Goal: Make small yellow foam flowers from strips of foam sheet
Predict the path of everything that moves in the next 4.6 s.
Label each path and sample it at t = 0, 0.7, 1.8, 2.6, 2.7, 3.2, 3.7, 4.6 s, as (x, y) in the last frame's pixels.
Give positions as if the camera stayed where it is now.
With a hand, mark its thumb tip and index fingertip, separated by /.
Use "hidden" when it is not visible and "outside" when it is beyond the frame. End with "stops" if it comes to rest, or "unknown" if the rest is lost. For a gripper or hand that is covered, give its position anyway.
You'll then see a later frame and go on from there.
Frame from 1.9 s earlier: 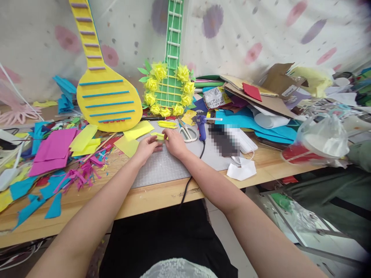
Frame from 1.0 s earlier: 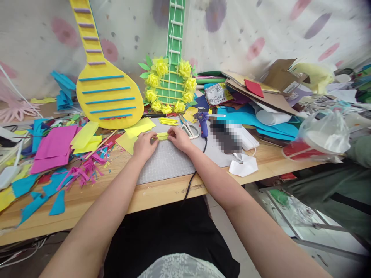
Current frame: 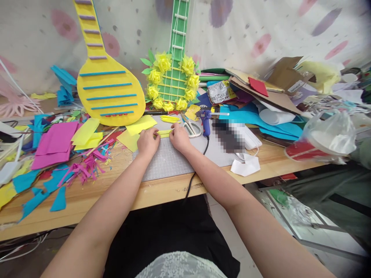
right hand: (173, 133)/(170, 129) (172, 132)/(170, 132) (166, 135)/(170, 130) (177, 133)/(172, 130) (176, 133)/(171, 130) (173, 134)/(168, 131) (173, 135)/(169, 134) (169, 128)/(171, 120)

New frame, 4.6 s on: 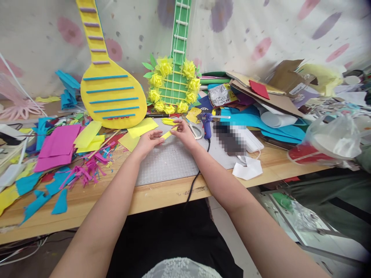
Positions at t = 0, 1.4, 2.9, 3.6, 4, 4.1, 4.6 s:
left hand: (166, 139)/(164, 133) (171, 140)/(166, 137) (172, 143)/(168, 139) (170, 137)/(167, 141) (169, 138)/(164, 143) (168, 138)/(163, 144) (170, 137)/(162, 135)
right hand: (170, 131)/(173, 123) (167, 130)/(174, 125) (166, 132)/(173, 125) (171, 128)/(179, 123) (173, 126)/(181, 121) (173, 126)/(181, 121) (170, 127)/(179, 123)

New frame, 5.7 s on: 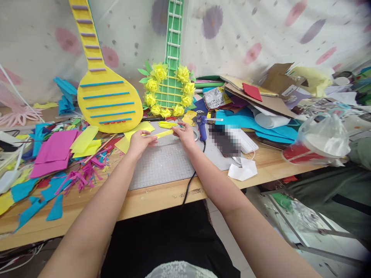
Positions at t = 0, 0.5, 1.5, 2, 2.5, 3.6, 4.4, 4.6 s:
yellow foam sheet piece: (123, 144) (123, 144) (164, 136) (150, 145) (150, 147) (152, 145) (147, 140) (145, 137)
left hand: (157, 137)/(150, 134) (151, 128)/(148, 120) (158, 135)/(154, 134) (144, 135)/(143, 137) (139, 136)/(139, 138) (148, 149)/(147, 143) (138, 136)/(133, 131) (136, 137)/(131, 131)
right hand: (173, 125)/(179, 123) (180, 124)/(185, 122) (174, 136)/(172, 128) (162, 148)/(157, 140) (162, 151)/(157, 140) (163, 145)/(160, 138) (161, 139)/(162, 126) (157, 142)/(162, 123)

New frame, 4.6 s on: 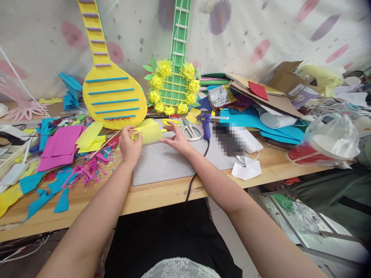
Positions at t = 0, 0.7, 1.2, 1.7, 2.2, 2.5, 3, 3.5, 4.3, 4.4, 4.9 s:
yellow foam sheet piece: (150, 134) (161, 141) (161, 139) (161, 139) (161, 139) (162, 139) (162, 139) (162, 139) (163, 139) (160, 140) (157, 140)
left hand: (140, 134)/(135, 128) (152, 145)/(153, 138) (152, 139)/(146, 132) (152, 139)/(147, 131) (152, 139)/(147, 133) (152, 140)/(147, 134) (153, 139)/(155, 139) (162, 142)/(156, 139) (161, 141)/(155, 139) (161, 141)/(155, 139) (147, 143)/(151, 138)
right hand: (161, 139)/(166, 120) (171, 142)/(168, 132) (171, 138)/(173, 127) (172, 137)/(173, 129) (172, 137)/(173, 130) (172, 137)/(173, 131) (171, 137)/(172, 132) (172, 137)/(172, 132) (175, 137)/(172, 131) (170, 138)/(165, 131) (166, 140)/(161, 134)

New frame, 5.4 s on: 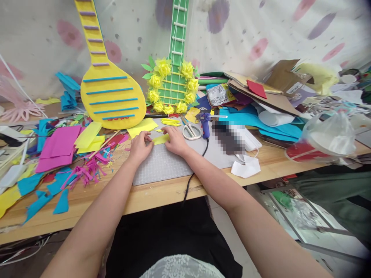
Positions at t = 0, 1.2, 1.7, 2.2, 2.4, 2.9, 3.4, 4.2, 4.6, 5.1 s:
left hand: (152, 142)/(151, 135) (151, 135)/(151, 129) (152, 140)/(151, 131) (153, 145)/(154, 133) (153, 145)/(153, 133) (152, 145)/(152, 136) (152, 145)/(155, 139) (157, 143)/(157, 142) stops
right hand: (169, 141)/(161, 131) (162, 138)/(159, 143) (163, 142)/(159, 143) (160, 142)/(159, 143) (160, 141)/(158, 139) (160, 140)/(160, 137) (160, 140)/(162, 137) (160, 139)/(162, 138) (161, 141)/(161, 139) (162, 142)/(161, 137)

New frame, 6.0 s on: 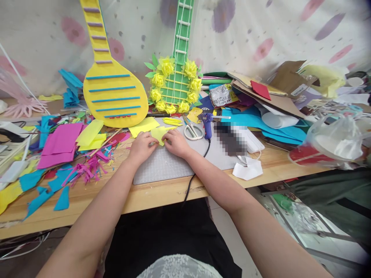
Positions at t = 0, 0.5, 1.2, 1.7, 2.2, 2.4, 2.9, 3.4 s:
left hand: (157, 144)/(158, 144) (159, 143)/(159, 136) (158, 144)/(158, 135) (159, 143)/(161, 144) stops

